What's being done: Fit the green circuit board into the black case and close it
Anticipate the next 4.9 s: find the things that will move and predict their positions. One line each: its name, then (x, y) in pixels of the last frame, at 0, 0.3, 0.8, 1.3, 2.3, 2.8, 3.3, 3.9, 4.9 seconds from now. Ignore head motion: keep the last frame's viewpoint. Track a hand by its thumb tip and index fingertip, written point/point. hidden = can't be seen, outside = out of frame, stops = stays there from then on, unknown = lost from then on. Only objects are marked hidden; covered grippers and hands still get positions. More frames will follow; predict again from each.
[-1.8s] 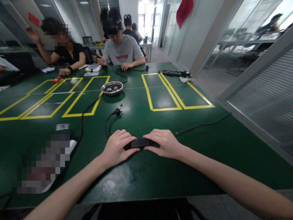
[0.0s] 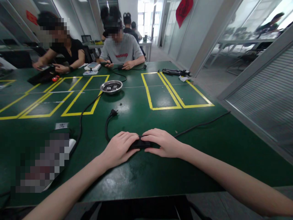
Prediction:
green circuit board with black power cord: (141, 144) (142, 137) (198, 90) (191, 104) (194, 103) (195, 103) (197, 103) (158, 127) (146, 141)
black plastic case half: (141, 146) (142, 141) (197, 92) (190, 105) (192, 105) (193, 106) (191, 107) (155, 134) (146, 149)
black plastic case half: (141, 142) (142, 135) (199, 89) (192, 103) (193, 101) (193, 101) (194, 101) (154, 120) (141, 131)
left hand: (139, 148)/(140, 140) (138, 145)/(140, 133) (133, 139)/(134, 140) (134, 141)/(136, 140) (134, 143)/(135, 140) (133, 144)/(135, 141) (133, 144)/(135, 141) (135, 144)/(138, 136) (136, 145)/(140, 140)
right hand: (144, 151)/(141, 143) (144, 141)/(145, 137) (195, 94)/(199, 98) (188, 106)/(192, 104) (189, 105)/(195, 101) (189, 107)/(192, 106) (193, 103)/(196, 102) (157, 132)/(154, 126) (147, 147)/(142, 137)

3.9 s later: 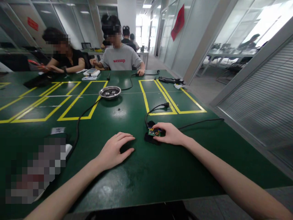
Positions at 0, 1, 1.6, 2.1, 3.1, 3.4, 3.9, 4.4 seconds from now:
green circuit board with black power cord: (155, 132) (144, 147) (144, 144) (143, 146) (142, 141) (142, 141) (143, 142) (144, 149)
black plastic case half: (152, 139) (144, 153) (144, 153) (144, 153) (144, 153) (144, 153) (144, 153) (144, 151)
black plastic case half: (152, 125) (139, 135) stops
left hand: (132, 149)/(136, 141) (134, 150)/(138, 145) (135, 149)/(137, 143) (135, 155)/(137, 141) (135, 150)/(136, 135) (133, 148)/(135, 135) (130, 143)/(133, 143) (131, 152)/(133, 151)
right hand: (154, 138)/(151, 131) (144, 153)/(140, 142) (144, 148)/(142, 142) (144, 150)/(141, 144) (143, 148)/(142, 137) (143, 147)/(142, 137) (152, 142)/(150, 142) (154, 149)/(152, 151)

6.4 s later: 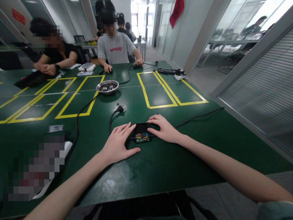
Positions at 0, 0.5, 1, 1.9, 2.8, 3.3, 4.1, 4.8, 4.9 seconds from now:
black plastic case half: (141, 127) (142, 129) (142, 129) (142, 135) (138, 138) (141, 137) (143, 136) (144, 140) (144, 140)
left hand: (138, 147)/(136, 125) (136, 144)/(137, 123) (135, 144)/(138, 124) (136, 140)/(137, 135) (141, 146)/(142, 134) (139, 142)/(140, 137) (141, 145)/(142, 132) (142, 147)/(144, 136) (142, 147)/(144, 136)
right hand: (148, 129)/(146, 124) (149, 130)/(148, 127) (149, 131)/(149, 128) (147, 141)/(143, 135) (146, 145)/(141, 145) (144, 147)/(141, 138) (143, 140)/(143, 137) (144, 151)/(142, 138) (145, 151)/(141, 140)

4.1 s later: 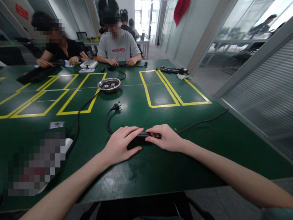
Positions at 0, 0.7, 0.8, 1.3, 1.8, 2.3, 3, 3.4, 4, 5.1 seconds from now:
green circuit board with black power cord: (143, 138) (145, 141) (145, 142) (145, 141) (187, 91) (181, 103) (185, 102) (187, 102) (183, 104) (141, 134)
black plastic case half: (143, 141) (145, 144) (145, 144) (146, 143) (186, 93) (181, 104) (182, 104) (183, 104) (177, 107) (141, 149)
black plastic case half: (144, 135) (145, 139) (145, 140) (146, 139) (187, 90) (182, 101) (183, 100) (184, 100) (180, 102) (139, 136)
left hand: (141, 144)/(143, 131) (142, 146)/(144, 135) (142, 146)/(144, 136) (141, 146)/(143, 136) (131, 136)/(134, 135) (127, 130)/(131, 132) (128, 131)/(130, 134) (123, 125)/(127, 128) (124, 128)/(127, 131) (132, 134)/(134, 133)
right hand: (143, 139)/(143, 137) (144, 151)/(142, 137) (145, 150)/(142, 139) (144, 145)/(145, 140) (185, 94)/(187, 96) (180, 102)/(183, 101) (179, 105)/(181, 103) (184, 102)/(185, 101) (179, 105)/(180, 104) (146, 138)/(143, 133)

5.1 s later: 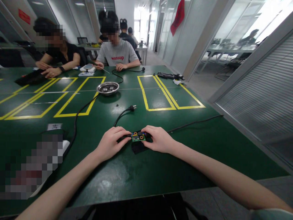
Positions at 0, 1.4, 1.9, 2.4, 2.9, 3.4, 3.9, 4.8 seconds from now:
green circuit board with black power cord: (138, 136) (141, 142) (141, 144) (139, 153) (139, 154) (137, 153) (139, 153) (140, 160)
black plastic case half: (139, 147) (139, 147) (139, 147) (136, 156) (137, 157) (136, 155) (137, 156) (140, 163)
left hand: (130, 137)/(131, 135) (130, 153)/(132, 145) (128, 152)/(131, 147) (131, 167)/(130, 152) (129, 163)/(131, 153) (129, 160)/(133, 152) (131, 157)/(131, 153) (133, 161)/(129, 166)
right hand: (143, 141)/(140, 135) (144, 146)/(142, 140) (143, 150)/(142, 143) (141, 161)/(139, 151) (141, 162)/(139, 150) (141, 158)/(138, 148) (143, 155)/(141, 150) (150, 160)/(157, 163)

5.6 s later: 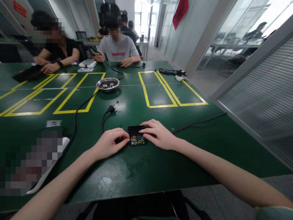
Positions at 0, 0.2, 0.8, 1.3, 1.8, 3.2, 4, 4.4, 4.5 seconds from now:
green circuit board with black power cord: (137, 141) (138, 141) (138, 141) (138, 143) (140, 138) (138, 135) (138, 137) (141, 135) (141, 136)
black plastic case half: (138, 143) (138, 143) (138, 143) (139, 145) (140, 141) (139, 138) (138, 139) (141, 137) (141, 138)
black plastic case half: (136, 130) (137, 130) (137, 132) (138, 138) (139, 136) (137, 133) (139, 136) (142, 135) (142, 135)
left hand: (128, 139)/(128, 142) (128, 139)/(125, 140) (128, 139)/(132, 131) (129, 143)/(132, 137) (132, 143)/(132, 139) (137, 137)/(136, 131) (139, 142)/(138, 134) (138, 142)/(140, 129) (137, 140)/(141, 131)
right hand: (144, 135)/(139, 133) (145, 133)/(141, 133) (145, 133)/(141, 131) (147, 136)/(142, 137) (149, 140)/(142, 137) (146, 137)/(135, 129) (141, 140)/(138, 135) (142, 132)/(141, 130) (143, 130)/(142, 132)

